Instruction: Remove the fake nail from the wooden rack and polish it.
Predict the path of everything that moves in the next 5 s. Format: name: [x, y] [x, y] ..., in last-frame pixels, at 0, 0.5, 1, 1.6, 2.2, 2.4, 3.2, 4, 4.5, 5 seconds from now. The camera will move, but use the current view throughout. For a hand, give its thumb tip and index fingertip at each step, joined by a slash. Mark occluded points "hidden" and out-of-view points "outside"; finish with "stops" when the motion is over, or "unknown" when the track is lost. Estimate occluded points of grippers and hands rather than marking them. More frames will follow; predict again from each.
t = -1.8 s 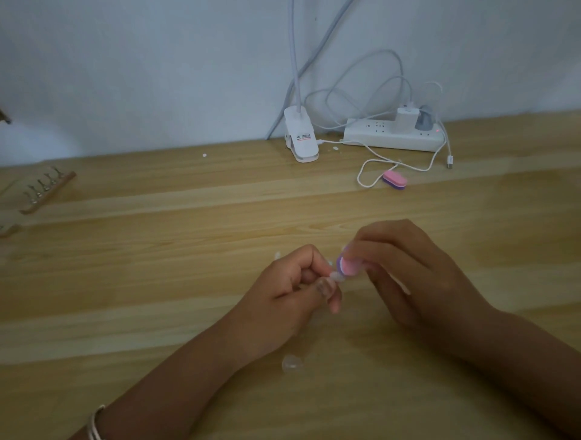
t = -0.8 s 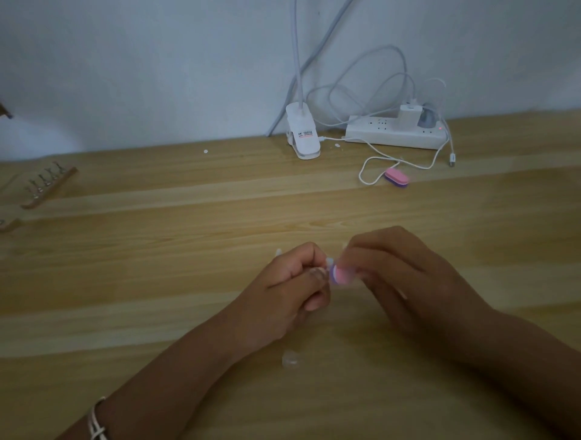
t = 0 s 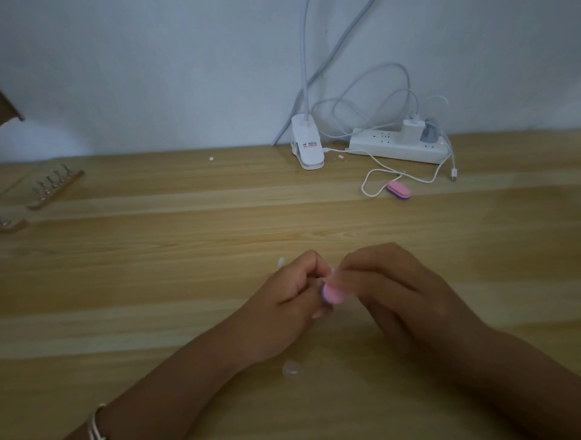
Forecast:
pink and purple nail buffer: [333, 293] [337, 287] [347, 282] [378, 253] [383, 280] [384, 280] [373, 272] [398, 269] [404, 287] [376, 261]
clear fake nail on metal stand: [332, 281] [332, 278] [333, 275] [340, 281] [343, 282] [345, 281] [334, 264] stops
clear fake nail on metal stand: [349, 259] [349, 259] [349, 259] [349, 259] [349, 259] [349, 259] [349, 259] [354, 268] [349, 278] [345, 283]
left hand: [335, 284]/[329, 291] [339, 279]/[331, 288] [331, 279]/[329, 289] [335, 282]/[332, 293] [338, 286]/[344, 283] [344, 288]/[346, 282] [318, 277]/[316, 253] [322, 281]/[330, 262] [354, 289]/[361, 267] [340, 281]/[348, 280]
right hand: [357, 278]/[334, 271] [364, 275]/[338, 268] [376, 266]/[344, 266] [380, 254]/[376, 242] [338, 294]/[343, 280] [341, 294]/[343, 284] [338, 270]/[331, 255] [357, 273]/[358, 265] [353, 292]/[353, 276] [376, 269]/[362, 262]

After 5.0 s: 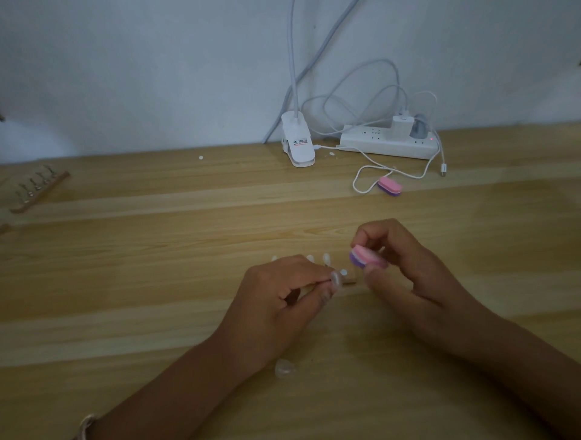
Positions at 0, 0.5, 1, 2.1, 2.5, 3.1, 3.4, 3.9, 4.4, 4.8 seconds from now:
pink and purple nail buffer: [367, 258] [332, 286] [332, 285] [331, 279] [334, 285] [341, 275] [348, 268] [324, 290] [328, 286] [343, 268]
clear fake nail on metal stand: [336, 280] hidden hidden hidden hidden [328, 275] [333, 271] [332, 270] stops
left hand: [331, 278]/[339, 278] [333, 278]/[333, 287] [333, 273]/[340, 282] [324, 272]/[334, 278] [325, 281]/[335, 287] [329, 277]/[335, 288] [328, 275]/[333, 287] [323, 272]/[335, 284] [326, 271]/[338, 283] [326, 266]/[335, 284]
right hand: [366, 266]/[353, 259] [346, 274]/[330, 260] [343, 279]/[319, 268] [350, 269]/[329, 260] [355, 277]/[331, 267] [356, 273]/[336, 263] [368, 262]/[346, 253] [350, 277]/[329, 272] [347, 281]/[321, 275] [360, 263]/[346, 246]

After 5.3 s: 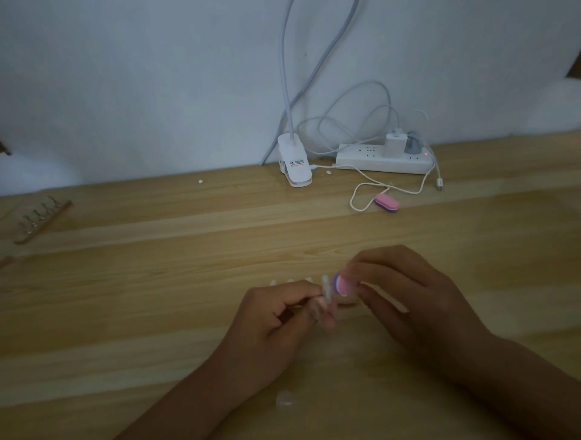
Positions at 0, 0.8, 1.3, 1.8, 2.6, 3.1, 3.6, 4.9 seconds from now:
pink and purple nail buffer: [346, 284] [351, 273] [333, 296] [319, 319] [339, 296] [336, 294] [342, 293] [376, 307]
clear fake nail on metal stand: [327, 291] [325, 293] hidden hidden hidden hidden [327, 295] [334, 308]
left hand: [324, 293]/[336, 310] [325, 292]/[335, 316] [325, 303]/[339, 303] [328, 305]/[338, 305] [329, 299]/[337, 310] [326, 298]/[340, 299] [327, 298]/[335, 316] [339, 332]/[347, 299]
right hand: [359, 280]/[343, 272] [364, 274]/[347, 259] [346, 301]/[328, 290] [323, 343]/[313, 330] [353, 292]/[333, 279] [352, 289]/[335, 274] [354, 288]/[343, 287] [345, 295]/[336, 290]

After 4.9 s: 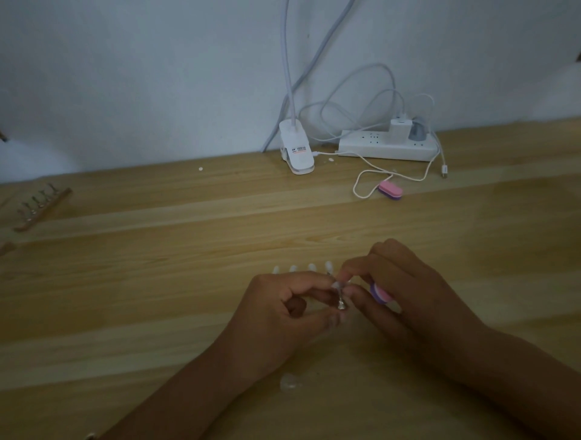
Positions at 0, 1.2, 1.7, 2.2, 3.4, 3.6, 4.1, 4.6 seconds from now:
pink and purple nail buffer: [381, 292] [345, 274] [341, 281] [343, 280] [354, 274] [340, 294] [357, 268] [343, 288]
clear fake nail on metal stand: [339, 293] [338, 293] [333, 295] [335, 296] [335, 289] [341, 310] [335, 294] [336, 307]
left hand: [343, 317]/[352, 284] [340, 306]/[343, 273] [336, 301]/[342, 264] [339, 300]/[343, 265] [338, 307]/[338, 277] [340, 314]/[347, 286] [337, 314]/[343, 283] [337, 312]/[343, 283]
right hand: [350, 280]/[340, 276] [350, 281]/[342, 258] [345, 289]/[343, 265] [351, 284]/[351, 269] [357, 274]/[358, 270] [349, 290]/[344, 278] [362, 270]/[361, 267] [352, 284]/[347, 281]

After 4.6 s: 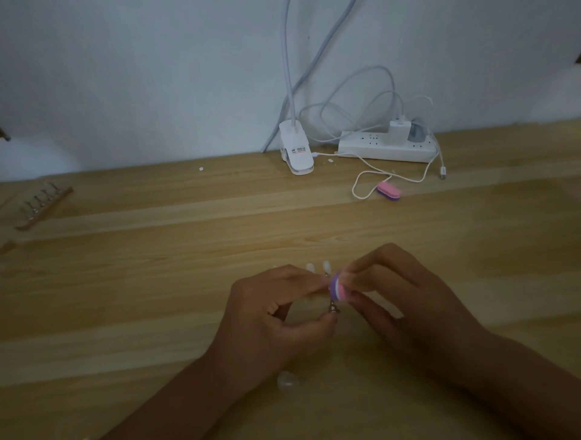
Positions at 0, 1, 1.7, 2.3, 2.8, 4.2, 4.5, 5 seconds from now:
pink and purple nail buffer: [340, 288] [356, 262] [337, 280] [326, 295] [335, 288] [334, 279] [334, 279] [326, 295]
clear fake nail on metal stand: [333, 306] [324, 282] hidden hidden hidden hidden hidden hidden
left hand: [334, 311]/[340, 283] [322, 297]/[335, 264] [319, 282]/[343, 284] [335, 281]/[338, 303] [326, 283]/[336, 302] [329, 281]/[340, 304] [335, 283]/[344, 300] [336, 289]/[328, 313]
right hand: [349, 283]/[344, 281] [360, 267]/[357, 260] [350, 281]/[338, 264] [347, 282]/[325, 272] [353, 280]/[333, 267] [354, 270]/[331, 263] [353, 274]/[332, 263] [343, 285]/[324, 276]

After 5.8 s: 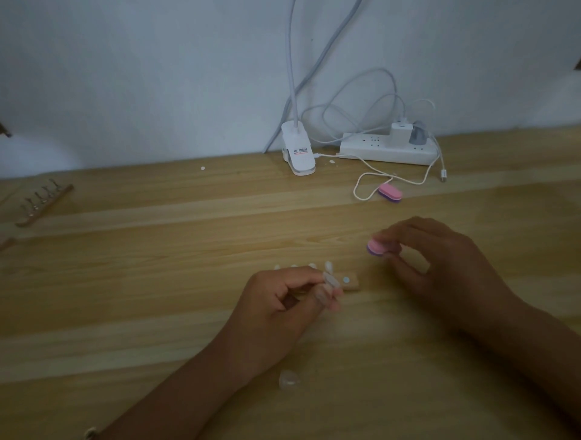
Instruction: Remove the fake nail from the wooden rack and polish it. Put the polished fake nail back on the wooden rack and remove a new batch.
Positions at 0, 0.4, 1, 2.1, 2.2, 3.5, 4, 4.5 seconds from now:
pink and purple nail buffer: [381, 247] [376, 260] [376, 260] hidden hidden hidden hidden hidden
clear fake nail on metal stand: [329, 267] [329, 267] [329, 267] [510, 195] [555, 191] hidden hidden hidden
clear fake nail on metal stand: [331, 281] [337, 291] [344, 269] [522, 210] [564, 206] hidden hidden hidden
wooden nail rack: [345, 284] [345, 284] [345, 284] [494, 194] [536, 188] hidden hidden hidden
left hand: [331, 283]/[345, 291] [338, 299]/[348, 287] [333, 302]/[344, 296] [430, 229]/[429, 238] [490, 207]/[483, 210] outside/[572, 215] unknown
right hand: [389, 259]/[375, 246] [333, 311]/[335, 294] [345, 283]/[346, 271] [507, 233]/[520, 220] [542, 225]/[561, 219] outside unknown

